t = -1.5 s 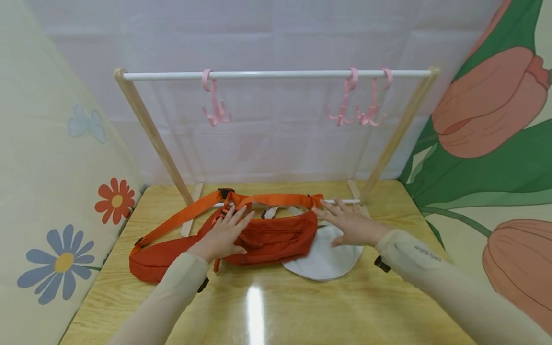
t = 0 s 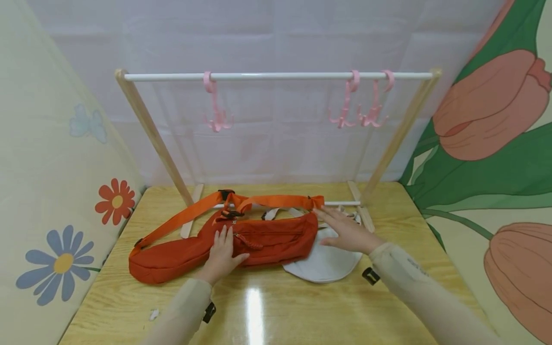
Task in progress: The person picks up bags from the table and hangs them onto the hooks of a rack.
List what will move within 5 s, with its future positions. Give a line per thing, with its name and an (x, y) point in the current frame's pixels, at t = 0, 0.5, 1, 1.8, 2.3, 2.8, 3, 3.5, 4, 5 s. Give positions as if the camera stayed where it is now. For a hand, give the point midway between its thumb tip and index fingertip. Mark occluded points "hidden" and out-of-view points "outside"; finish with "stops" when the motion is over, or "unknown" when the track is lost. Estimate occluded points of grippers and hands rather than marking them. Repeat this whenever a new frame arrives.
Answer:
red-orange waist bag with orange strap and black buckle: (266, 240) (266, 240) (266, 240) (269, 240) (273, 238) (278, 239) (280, 239) (281, 238) (281, 238) (286, 241)
left hand: (240, 242) (228, 238) (218, 236) (219, 234) (230, 230) (238, 239) (238, 239) (237, 233) (235, 225) (244, 216)
right hand: (320, 227) (319, 226) (319, 228) (317, 236) (321, 233) (325, 232) (326, 231) (324, 229) (318, 224) (310, 237)

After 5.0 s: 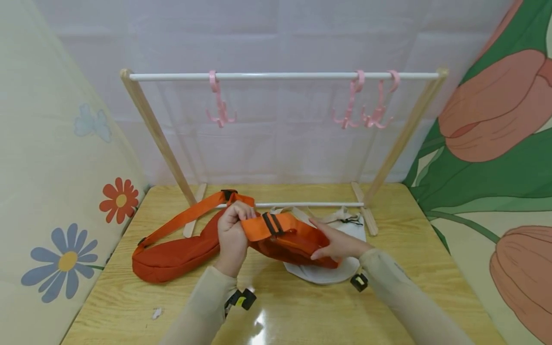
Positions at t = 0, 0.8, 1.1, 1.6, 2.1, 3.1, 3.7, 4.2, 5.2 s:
red-orange waist bag with orange strap and black buckle: (289, 241) (288, 243) (286, 246) (283, 247) (284, 243) (299, 238) (320, 234) (319, 235) (298, 231)
left hand: (247, 216) (243, 216) (233, 217) (219, 224) (217, 230) (235, 251) (255, 253) (274, 230) (265, 225)
right hand: (313, 237) (312, 247) (320, 246) (333, 224) (344, 203) (339, 181) (335, 176) (335, 175) (330, 179)

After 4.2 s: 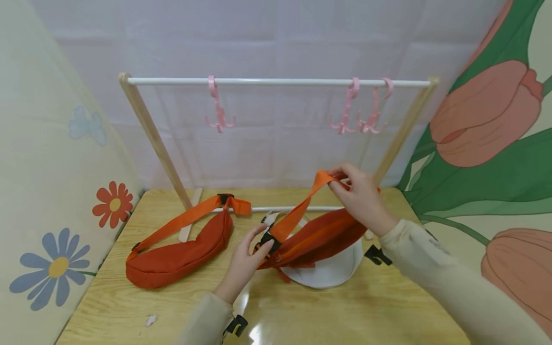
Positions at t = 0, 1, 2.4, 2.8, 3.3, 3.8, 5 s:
red-orange waist bag with orange strap and black buckle: (317, 238) (296, 234) (276, 241) (273, 240) (267, 236) (258, 234) (249, 222)
left hand: (271, 233) (263, 229) (227, 201) (228, 204) (220, 202) (215, 200) (204, 183)
right hand: (333, 178) (327, 183) (329, 208) (327, 197) (322, 193) (317, 191) (307, 174)

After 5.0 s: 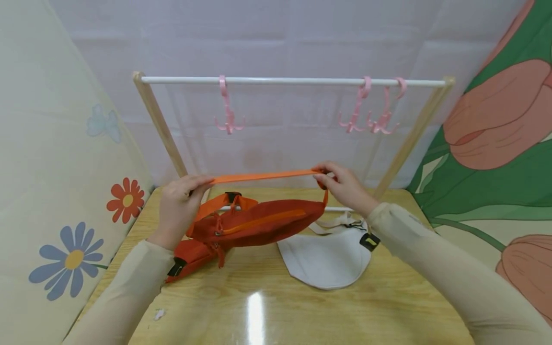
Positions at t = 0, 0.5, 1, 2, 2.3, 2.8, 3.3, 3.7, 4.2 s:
red-orange waist bag with orange strap and black buckle: (257, 221) (256, 217) (257, 211) (256, 204) (255, 202) (253, 199) (252, 196) (251, 193) (249, 191)
left hand: (213, 182) (212, 177) (213, 173) (210, 160) (208, 157) (204, 153) (200, 149) (197, 146) (196, 145)
right hand: (316, 174) (315, 167) (317, 156) (316, 147) (314, 146) (311, 142) (308, 137) (306, 132) (304, 129)

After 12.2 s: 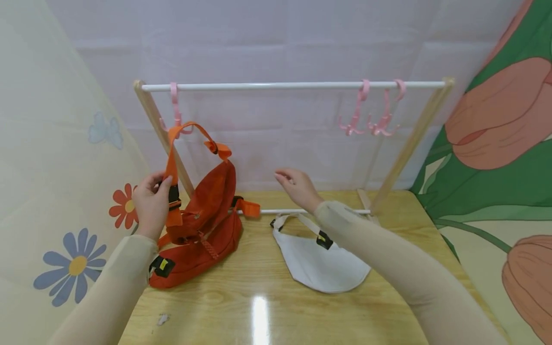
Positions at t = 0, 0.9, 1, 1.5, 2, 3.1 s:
red-orange waist bag with orange strap and black buckle: (205, 201) (215, 192) stops
left hand: (169, 173) (163, 182) (163, 185) (170, 198) (187, 210) (211, 232)
right hand: (276, 173) (297, 185) (298, 186) (304, 187) (307, 188) (309, 194)

